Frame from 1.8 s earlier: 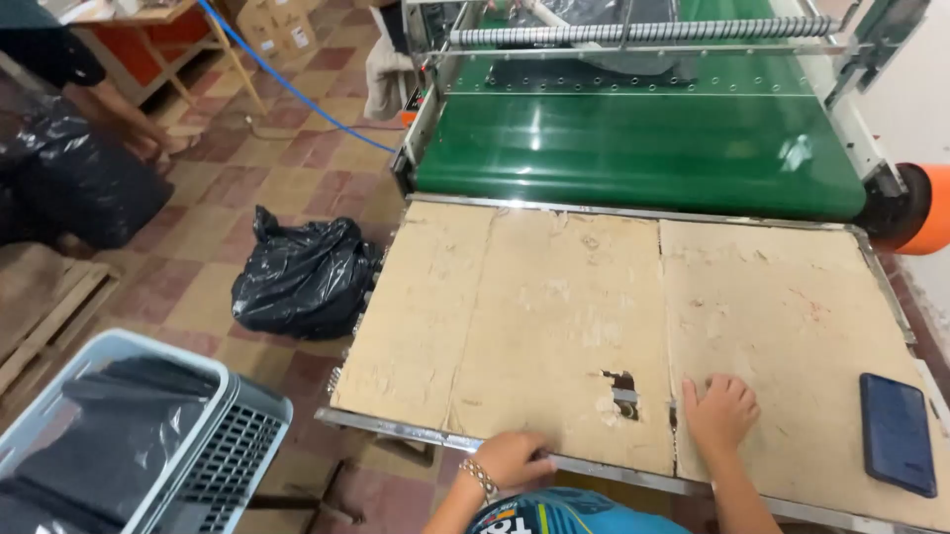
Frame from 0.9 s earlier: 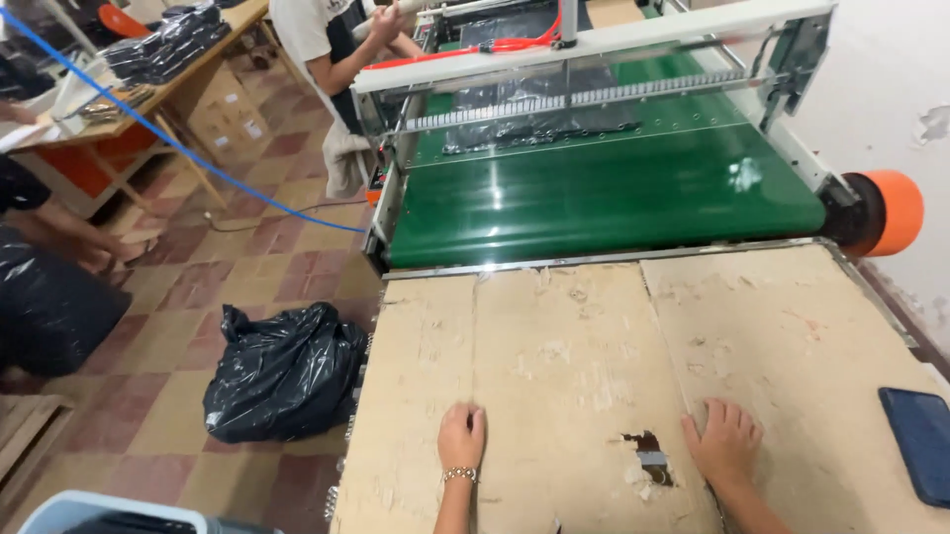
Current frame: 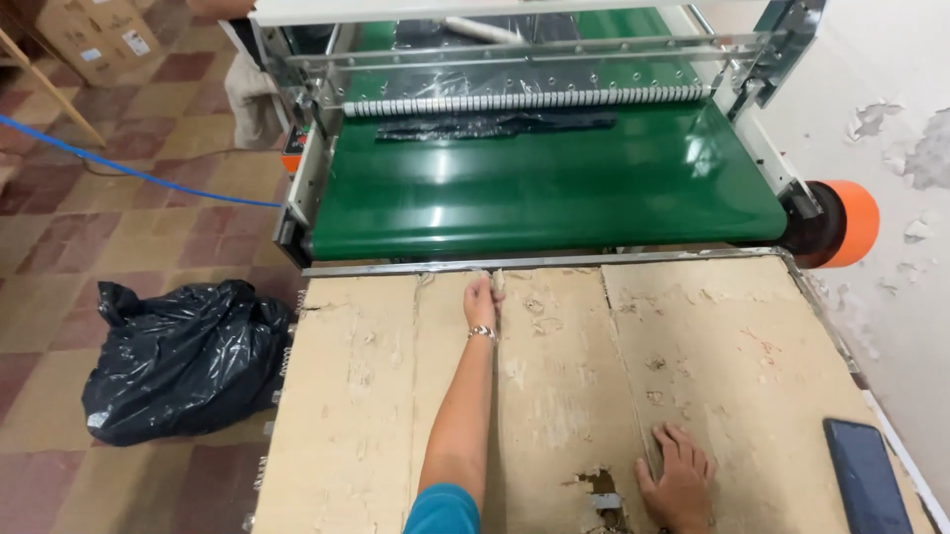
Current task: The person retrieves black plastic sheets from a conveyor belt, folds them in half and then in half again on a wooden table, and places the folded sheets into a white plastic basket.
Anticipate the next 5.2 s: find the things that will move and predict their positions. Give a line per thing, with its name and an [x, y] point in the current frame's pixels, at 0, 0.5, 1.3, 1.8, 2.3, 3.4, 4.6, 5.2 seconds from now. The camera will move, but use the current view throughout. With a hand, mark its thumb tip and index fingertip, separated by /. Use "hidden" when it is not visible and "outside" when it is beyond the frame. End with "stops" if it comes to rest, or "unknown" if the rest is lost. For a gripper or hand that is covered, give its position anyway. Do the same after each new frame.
stack of black plastic sheets: [493, 82] [511, 186] outside outside [599, 437] [571, 466] [583, 329] [570, 353]
left hand: [485, 275]/[489, 285] [451, 274]/[471, 274] outside outside [396, 357]/[372, 329] outside [527, 369]/[514, 343] [335, 320]/[383, 328]
right hand: [639, 462]/[655, 430] [639, 467]/[654, 434] [756, 463]/[776, 426] outside [708, 391]/[711, 382] outside [635, 265]/[654, 247] [699, 365]/[680, 358]

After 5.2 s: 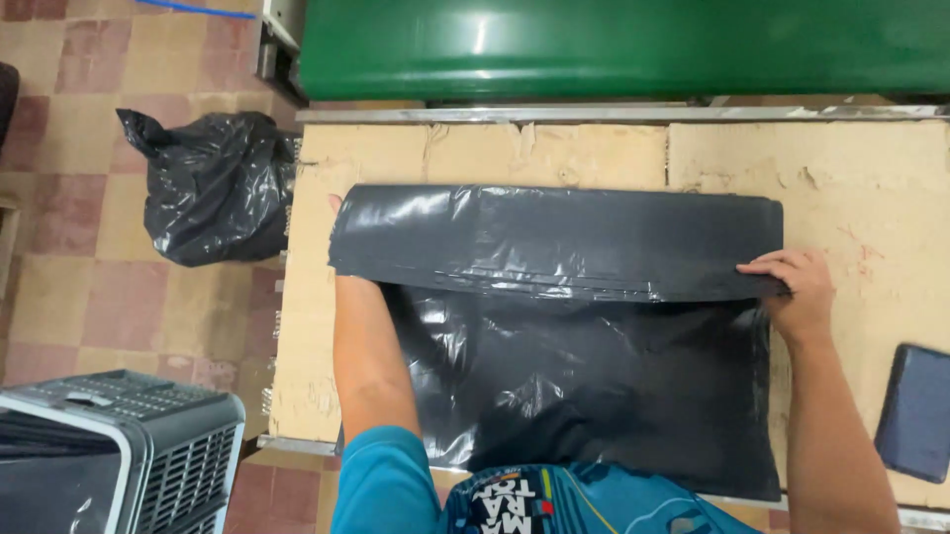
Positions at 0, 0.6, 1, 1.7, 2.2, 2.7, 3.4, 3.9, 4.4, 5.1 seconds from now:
stack of black plastic sheets: [564, 326] [573, 337] [559, 331] [572, 345] [566, 343] [576, 350] [561, 343] [574, 338] [597, 408] [654, 384]
left hand: [332, 185]/[391, 193] [387, 208]/[371, 195] [425, 219]/[409, 184] [304, 307]/[313, 298] [355, 406]/[354, 393] [501, 401]/[481, 353] [503, 322]/[474, 270] [437, 400]/[442, 388] [546, 353]/[543, 391] [550, 352]/[533, 360]
right hand: [761, 276]/[739, 265] [743, 280]/[717, 263] [671, 233]/[690, 190] [827, 328]/[832, 340] [754, 430]/[758, 437] [546, 410]/[558, 358] [599, 316]/[627, 275] [497, 426]/[506, 370] [551, 470]/[547, 471] [628, 470]/[616, 465]

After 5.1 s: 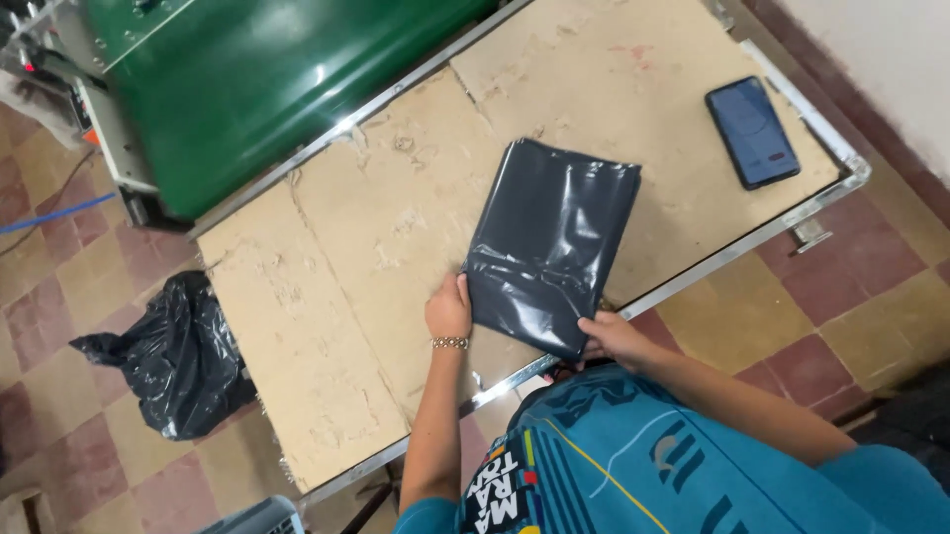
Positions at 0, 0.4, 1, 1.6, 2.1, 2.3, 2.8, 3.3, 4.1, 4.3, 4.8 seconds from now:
stack of black plastic sheets: [552, 245] [549, 242] [551, 253] [471, 438] outside outside outside outside outside outside outside
left hand: [462, 275]/[459, 291] [521, 260]/[484, 226] [515, 215]/[505, 216] outside outside outside outside outside outside outside outside/[289, 529]
right hand: [575, 320]/[572, 326] [553, 360]/[535, 309] [599, 255]/[627, 195] [480, 324]/[450, 303] outside outside outside outside outside outside [468, 420]/[457, 397]

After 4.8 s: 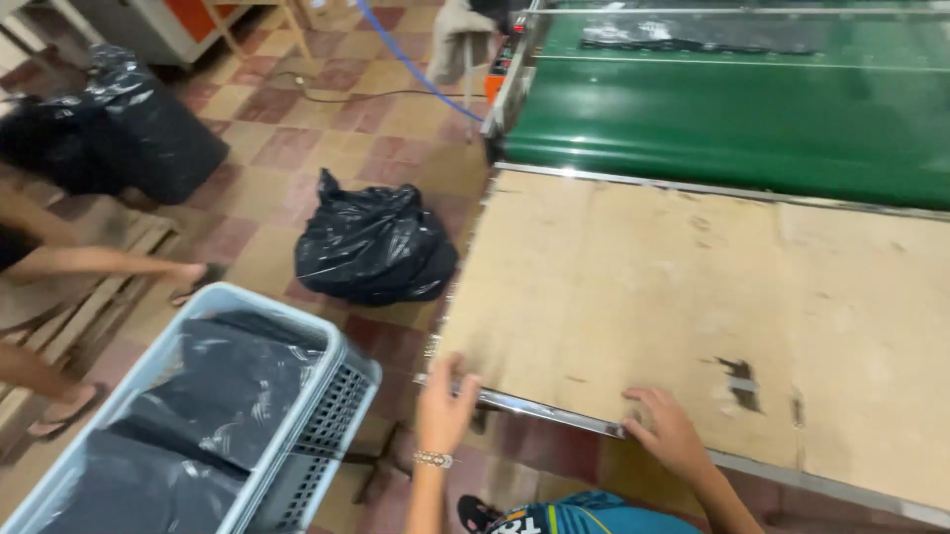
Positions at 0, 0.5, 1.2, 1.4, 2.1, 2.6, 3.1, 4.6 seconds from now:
left hand: [473, 379]/[461, 357] [665, 464]/[655, 434] [612, 333]/[608, 326] [576, 287]/[571, 286] [571, 283]/[570, 289] [568, 284]/[569, 288] [568, 285]/[567, 290] [670, 196]/[665, 204]
right hand: [625, 419]/[624, 397] [828, 388]/[845, 371] [818, 348]/[849, 347] [819, 342]/[854, 335] [816, 341]/[848, 331] stops

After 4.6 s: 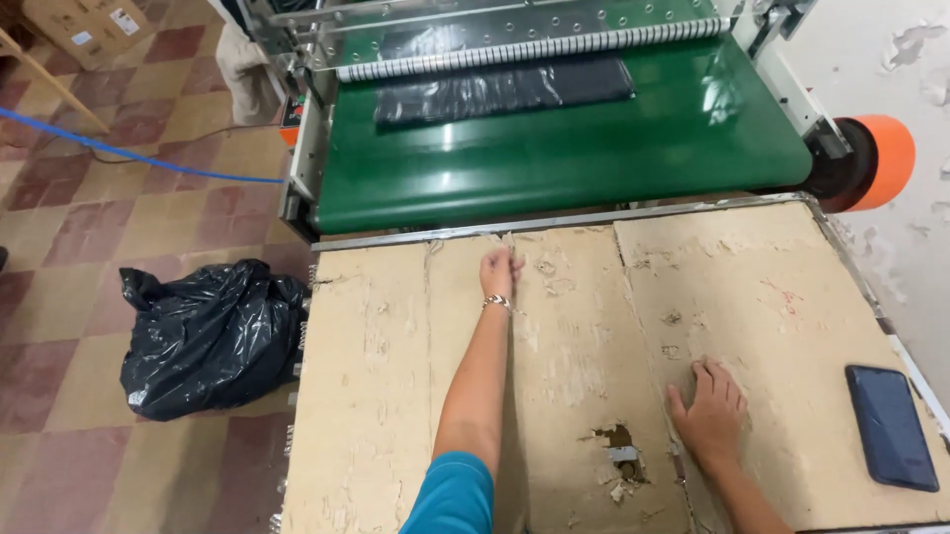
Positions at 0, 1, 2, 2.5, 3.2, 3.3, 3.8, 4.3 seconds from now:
stack of black plastic sheets: [502, 74] [638, 289] [576, 335] [559, 342] [548, 352] [547, 351] [559, 358] [546, 340]
left hand: [506, 246]/[504, 252] [472, 421]/[462, 407] [420, 311]/[394, 285] [361, 437]/[358, 448] [362, 470]/[355, 471] [359, 486]/[352, 493] [476, 359]/[454, 336] [527, 310]/[515, 284]
right hand: [670, 386]/[695, 366] [683, 386]/[736, 349] [719, 344]/[719, 355] [749, 423]/[762, 445] [756, 441]/[765, 455] [755, 452]/[764, 472] [704, 326]/[733, 329] [653, 243]/[674, 236]

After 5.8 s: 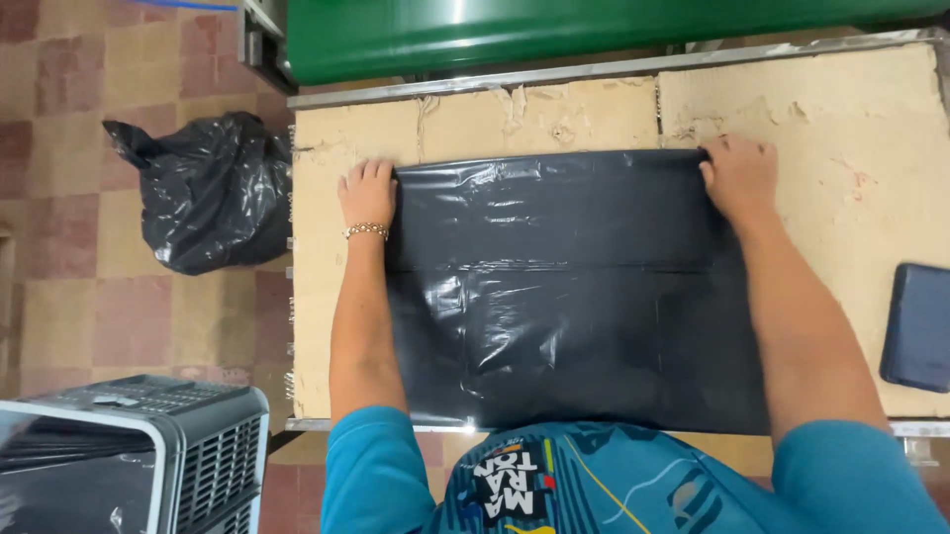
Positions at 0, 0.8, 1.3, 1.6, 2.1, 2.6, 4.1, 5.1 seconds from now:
stack of black plastic sheets: [564, 289] [582, 302] [581, 305] [584, 301] [577, 297] [582, 294] [657, 315] [388, 490]
left hand: [395, 184]/[392, 164] [373, 371]/[384, 359] [526, 367]/[505, 311] [499, 363]/[472, 308] [552, 298]/[537, 245] [460, 371]/[466, 342] [641, 258]/[616, 235] outside
right hand: [699, 163]/[705, 142] [754, 356]/[745, 362] [558, 359]/[560, 326] [598, 353]/[619, 302] [565, 271]/[580, 229] [550, 356]/[567, 304] [710, 405]/[701, 386] [468, 410]/[461, 382]

